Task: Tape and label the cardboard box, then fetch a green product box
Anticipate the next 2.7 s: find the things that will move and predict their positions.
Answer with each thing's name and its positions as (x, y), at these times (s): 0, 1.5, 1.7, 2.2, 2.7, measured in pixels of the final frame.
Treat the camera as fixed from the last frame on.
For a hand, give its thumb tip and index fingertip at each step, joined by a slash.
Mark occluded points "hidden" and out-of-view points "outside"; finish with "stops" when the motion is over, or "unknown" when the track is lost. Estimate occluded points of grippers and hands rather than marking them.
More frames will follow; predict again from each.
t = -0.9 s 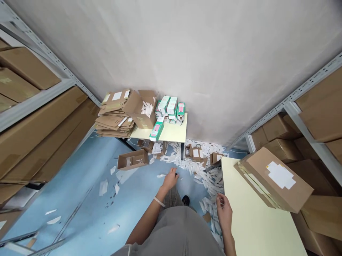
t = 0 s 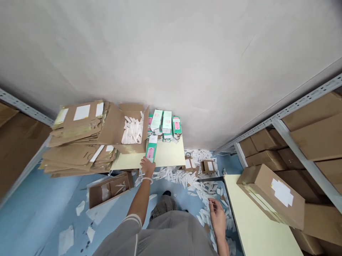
green product box with pink picture: (151, 149) outside outside outside outside
left hand: (154, 163)/(146, 158) outside outside outside outside
right hand: (210, 202)/(208, 201) outside outside outside outside

